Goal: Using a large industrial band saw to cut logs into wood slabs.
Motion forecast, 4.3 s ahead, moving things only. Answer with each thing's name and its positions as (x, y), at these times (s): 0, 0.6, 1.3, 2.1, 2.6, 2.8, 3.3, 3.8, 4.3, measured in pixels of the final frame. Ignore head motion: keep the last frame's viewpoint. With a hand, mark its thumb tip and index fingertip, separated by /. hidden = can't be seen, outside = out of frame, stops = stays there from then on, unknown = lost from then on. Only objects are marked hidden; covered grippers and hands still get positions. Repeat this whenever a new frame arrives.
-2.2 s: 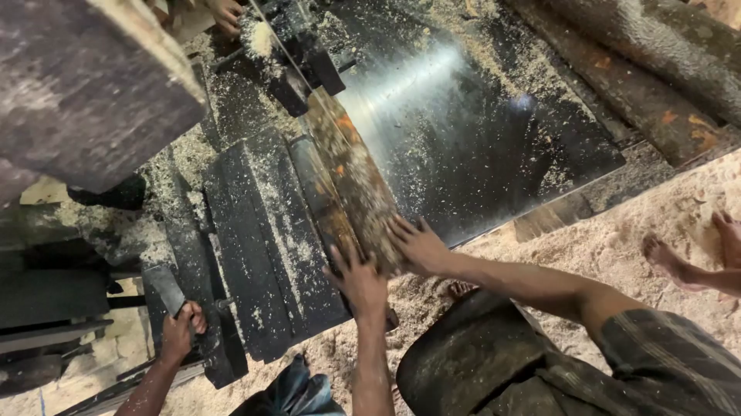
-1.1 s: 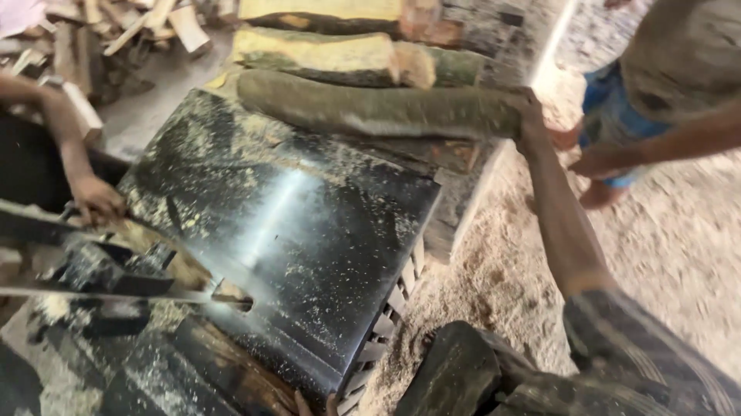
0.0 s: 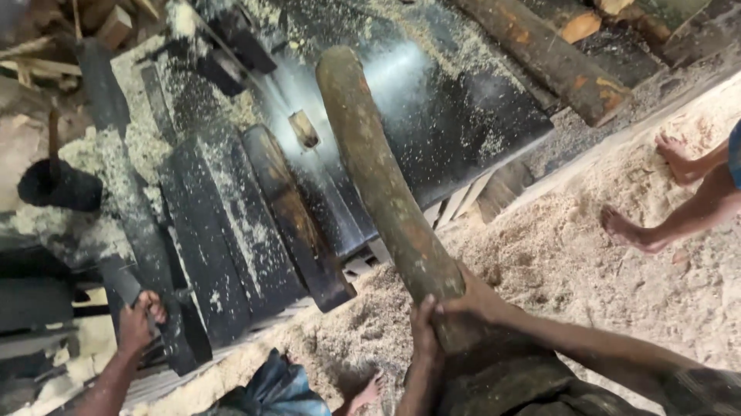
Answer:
curved greenish-brown log: (382, 202) (377, 243) (331, 194) (319, 178) (309, 150) (301, 137) (283, 101) (252, 33) (269, 31)
left hand: (203, 281)/(218, 287) (136, 288)/(147, 295) (197, 317)/(203, 316) (394, 296)/(386, 277) (385, 255)/(373, 242) (372, 239)/(363, 228) (340, 198)/(331, 195) (334, 258)/(291, 244) (309, 229)/(283, 212)
right hand: (435, 312)/(441, 258) (455, 370)/(457, 305) (403, 316)/(417, 267) (379, 274)/(392, 231) (371, 231)/(377, 196) (359, 216)/(367, 183) (324, 143)/(334, 151) (300, 92)/(299, 93) (377, 79)/(387, 82)

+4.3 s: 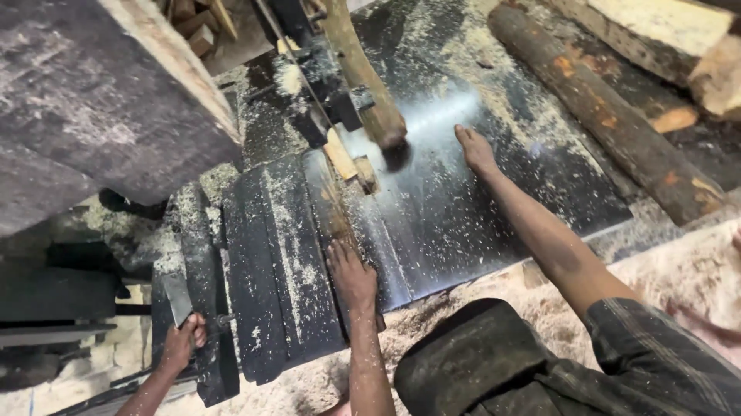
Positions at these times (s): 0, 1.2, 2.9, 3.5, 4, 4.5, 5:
curved greenish-brown log: (359, 64) (425, 316) (404, 270) (379, 206) (371, 196) (374, 159) (359, 104)
left hand: (362, 262)/(339, 240) (342, 353)/(344, 342) (368, 341)/(362, 326) (425, 280)/(384, 253) (416, 299)/(395, 285) (310, 279)/(307, 275) (198, 296)/(206, 305)
right hand: (456, 126)/(462, 128) outside/(476, 354) (415, 330)/(434, 259) (402, 267)/(414, 207) (409, 278)/(424, 239) (403, 225)/(413, 194) (392, 131)/(388, 125)

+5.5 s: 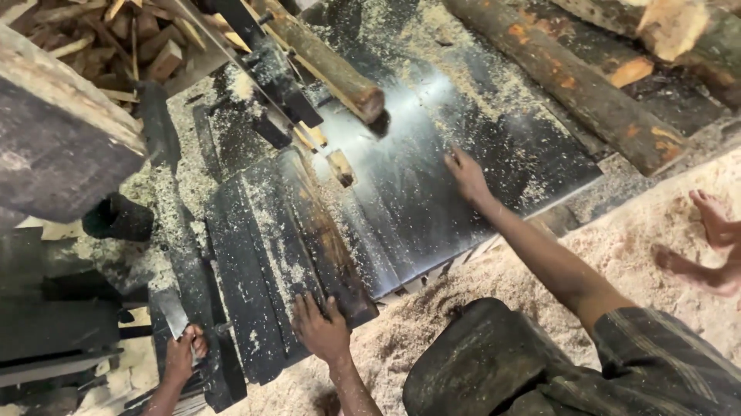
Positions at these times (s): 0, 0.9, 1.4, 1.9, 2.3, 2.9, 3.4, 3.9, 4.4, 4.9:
curved greenish-brown log: (318, 58) (436, 312) (397, 297) (383, 279) (371, 258) (356, 246) (353, 245) (337, 223) (338, 216) (299, 112)
straight log with orange patches: (567, 81) (567, 81) (567, 81) (567, 81) (567, 81) (567, 81) (567, 81) (567, 81) (567, 81) (528, 95)
left hand: (192, 323)/(201, 331) (190, 303)/(198, 309) (196, 313)/(204, 321) (202, 318)/(210, 326) (200, 323)/(208, 330) (192, 324)/(202, 332) (192, 340)/(202, 346) (366, 330)/(347, 320) (356, 261)/(322, 248) (345, 247)/(311, 238)
right hand: (443, 157)/(454, 140) (442, 402)/(460, 314) (417, 391)/(430, 307) (396, 367)/(419, 286) (407, 342)/(420, 277) (444, 373)/(395, 347) (431, 365)/(410, 304) (411, 343)/(390, 278) (471, 216)/(496, 166) (549, 210)/(587, 170)

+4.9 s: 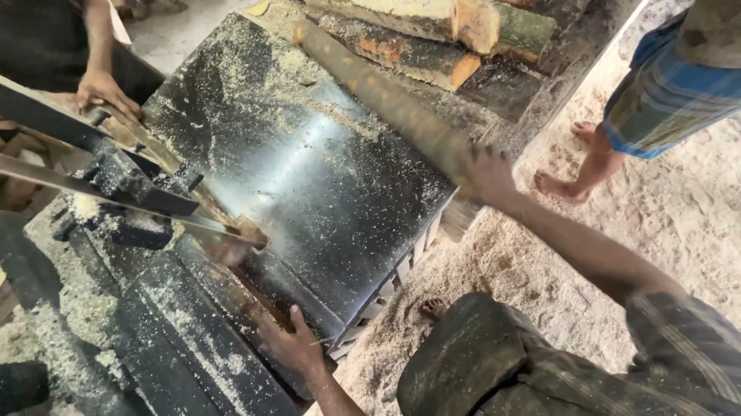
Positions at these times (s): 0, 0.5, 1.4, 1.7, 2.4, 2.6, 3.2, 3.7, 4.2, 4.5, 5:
straight log with orange patches: (388, 104) (334, 154) outside outside (318, 356) (297, 351) (243, 315) (211, 291) (210, 230) (121, 257) (121, 257)
left hand: (291, 306)/(256, 313) (338, 314)/(301, 317) outside outside outside/(486, 398) (477, 414)/(453, 389) (429, 368)/(406, 349) (380, 314)/(369, 313) (312, 264)/(311, 265) (318, 339)/(295, 338) outside
right hand: (454, 190)/(467, 145) (383, 242)/(382, 180) outside/(502, 383) outside/(473, 366) (463, 415)/(433, 330) (443, 406)/(416, 326) (399, 362)/(380, 290) (356, 309)/(336, 251) (292, 260)/(288, 210) (335, 306)/(331, 269) (325, 385)/(328, 391)

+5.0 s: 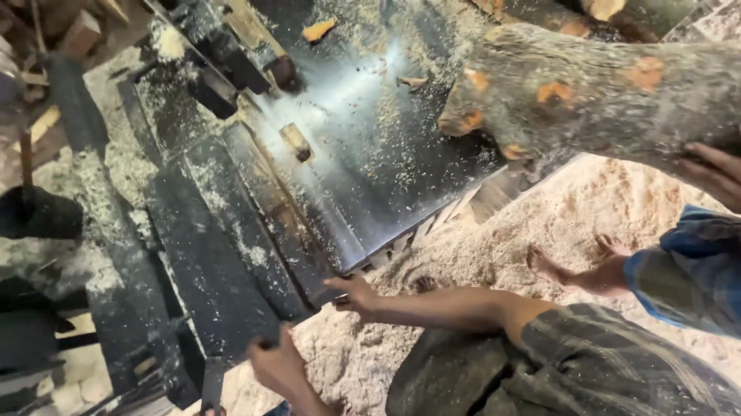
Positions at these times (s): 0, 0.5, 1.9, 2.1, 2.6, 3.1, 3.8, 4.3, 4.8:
straight log with orange patches: (257, 35) (257, 35) (403, 341) (374, 303) (340, 226) (325, 170) (317, 127) (299, 95) (274, 24)
dark worn wooden guide block: (284, 214) (308, 201) (297, 200) stops
thin dark spacer strip: hidden (331, 274) (287, 228) stops
left hand: (291, 332)/(264, 345) (243, 387)/(256, 398) outside/(438, 364) outside/(433, 361) (462, 386)/(415, 331) (435, 329)/(403, 289) (390, 241)/(362, 221) (349, 190)/(337, 186) (369, 252)/(340, 243)
right hand: (330, 279)/(329, 285) (371, 258)/(379, 228) (461, 405)/(469, 316) (455, 403)/(465, 314) (437, 363)/(446, 282) (410, 309)/(420, 238) (369, 227)/(379, 164) (343, 151)/(344, 140) (394, 157)/(393, 139)

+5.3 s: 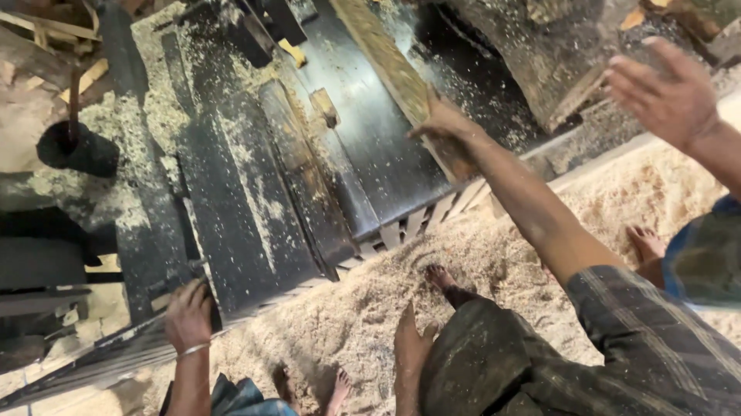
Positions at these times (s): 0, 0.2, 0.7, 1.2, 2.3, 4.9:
straight log with orange patches: (399, 75) (419, 129) (387, 260) (362, 226) (321, 139) hidden
dark worn wooden guide block: (307, 173) (307, 173) (307, 173) (307, 173) (307, 173) (320, 244)
large knotted forked log: (556, 46) (556, 46) (556, 46) (556, 46) (556, 46) (494, 13)
left hand: (187, 310)/(193, 288) (186, 302)/(181, 283) (185, 293)/(178, 280) (184, 324)/(203, 292) (209, 321)/(198, 309) (351, 314)/(335, 303)
right hand: (411, 135)/(437, 81) (426, 202)/(447, 142) (408, 358)/(413, 283) (385, 319)/(396, 251) (367, 217)/(363, 179) outside

